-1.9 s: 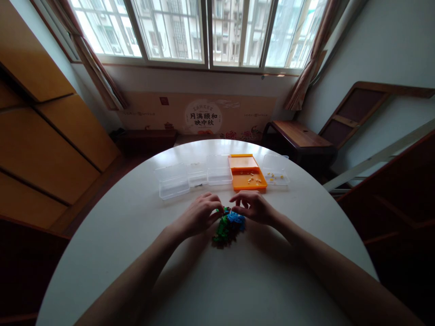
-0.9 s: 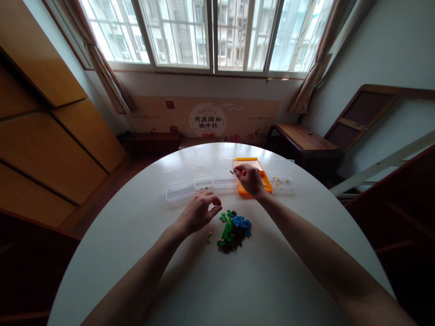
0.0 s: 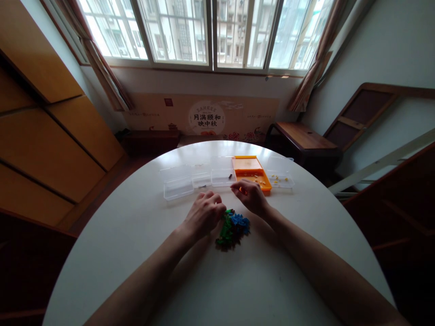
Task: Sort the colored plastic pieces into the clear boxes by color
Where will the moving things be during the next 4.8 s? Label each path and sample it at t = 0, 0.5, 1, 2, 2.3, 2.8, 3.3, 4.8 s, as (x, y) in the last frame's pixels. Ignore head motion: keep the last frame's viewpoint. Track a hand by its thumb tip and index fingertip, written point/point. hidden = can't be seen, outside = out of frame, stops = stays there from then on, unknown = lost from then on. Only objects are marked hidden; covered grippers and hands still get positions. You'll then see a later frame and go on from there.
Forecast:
small dark brown plastic piece: hidden hidden hidden (223, 201) (223, 197) (234, 167) (231, 174) hidden
left hand: (223, 211)/(223, 215) (220, 212)/(222, 215) (219, 208)/(220, 211) (223, 200)/(221, 205) (221, 195)/(219, 201) (217, 192)/(217, 197) (223, 215)/(236, 211) (223, 197)/(224, 199)
right hand: (233, 189)/(231, 190) (230, 195)/(228, 197) (229, 198)/(226, 199) (224, 203)/(225, 205) (224, 200)/(224, 202) (236, 169)/(232, 167) (239, 184)/(236, 184) (232, 176)/(230, 176)

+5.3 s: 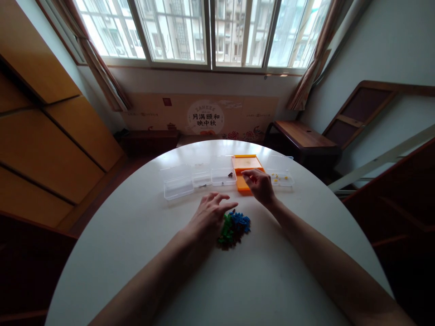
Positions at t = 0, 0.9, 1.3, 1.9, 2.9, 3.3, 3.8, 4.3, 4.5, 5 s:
small dark brown plastic piece: hidden hidden (229, 206) (224, 197) (232, 172) hidden hidden hidden hidden hidden
left hand: (222, 212)/(238, 206) (228, 217)/(230, 218) (229, 205)/(229, 208) (224, 196)/(223, 201) (220, 197)/(221, 200) (211, 208)/(221, 207) (228, 226)/(235, 225) (224, 218)/(231, 219) (222, 217)/(229, 218) (230, 221)/(231, 218)
right hand: (245, 175)/(241, 175) (240, 185)/(236, 184) (237, 188)/(233, 188) (226, 199)/(224, 200) (235, 173)/(234, 173) (239, 184)/(236, 184) (238, 191)/(235, 191) (238, 191)/(236, 192) stops

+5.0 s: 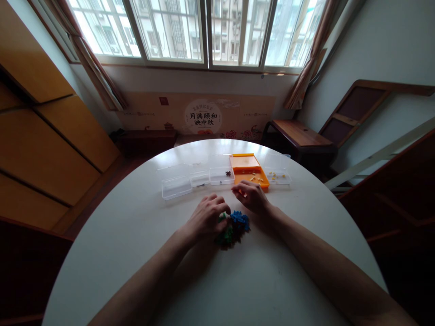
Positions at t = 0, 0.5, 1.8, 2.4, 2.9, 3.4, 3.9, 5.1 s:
small dark brown plastic piece: hidden (226, 200) (227, 166) (212, 174) stops
small dark brown plastic piece: hidden hidden hidden hidden hidden (226, 203) (223, 201) (222, 174)
left hand: (228, 220)/(229, 217) (224, 201)/(224, 203) (216, 196)/(216, 201) (226, 217)/(233, 216) (230, 220)/(233, 221) (226, 202)/(225, 206) (221, 197)/(222, 202) (228, 221)/(233, 221)
right hand: (235, 191)/(233, 193) (233, 193)/(230, 193) (230, 169)/(228, 170) (239, 184)/(236, 184) (237, 188)/(234, 189) (231, 198)/(228, 198) (226, 203)/(227, 204) (242, 181)/(241, 183)

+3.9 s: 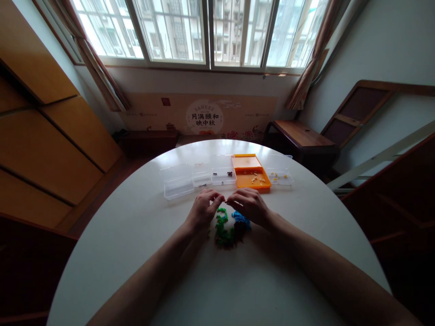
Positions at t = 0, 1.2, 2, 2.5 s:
small dark brown plastic piece: (226, 201) (224, 174) stops
small dark brown plastic piece: hidden hidden (234, 218) (226, 200)
left hand: (223, 196)/(224, 202) (230, 221)/(235, 221) (235, 220)/(236, 221) (227, 200)/(226, 201)
right hand: (228, 203)/(230, 204) (244, 181)/(243, 183) (241, 187)/(240, 189) (228, 205)/(227, 203)

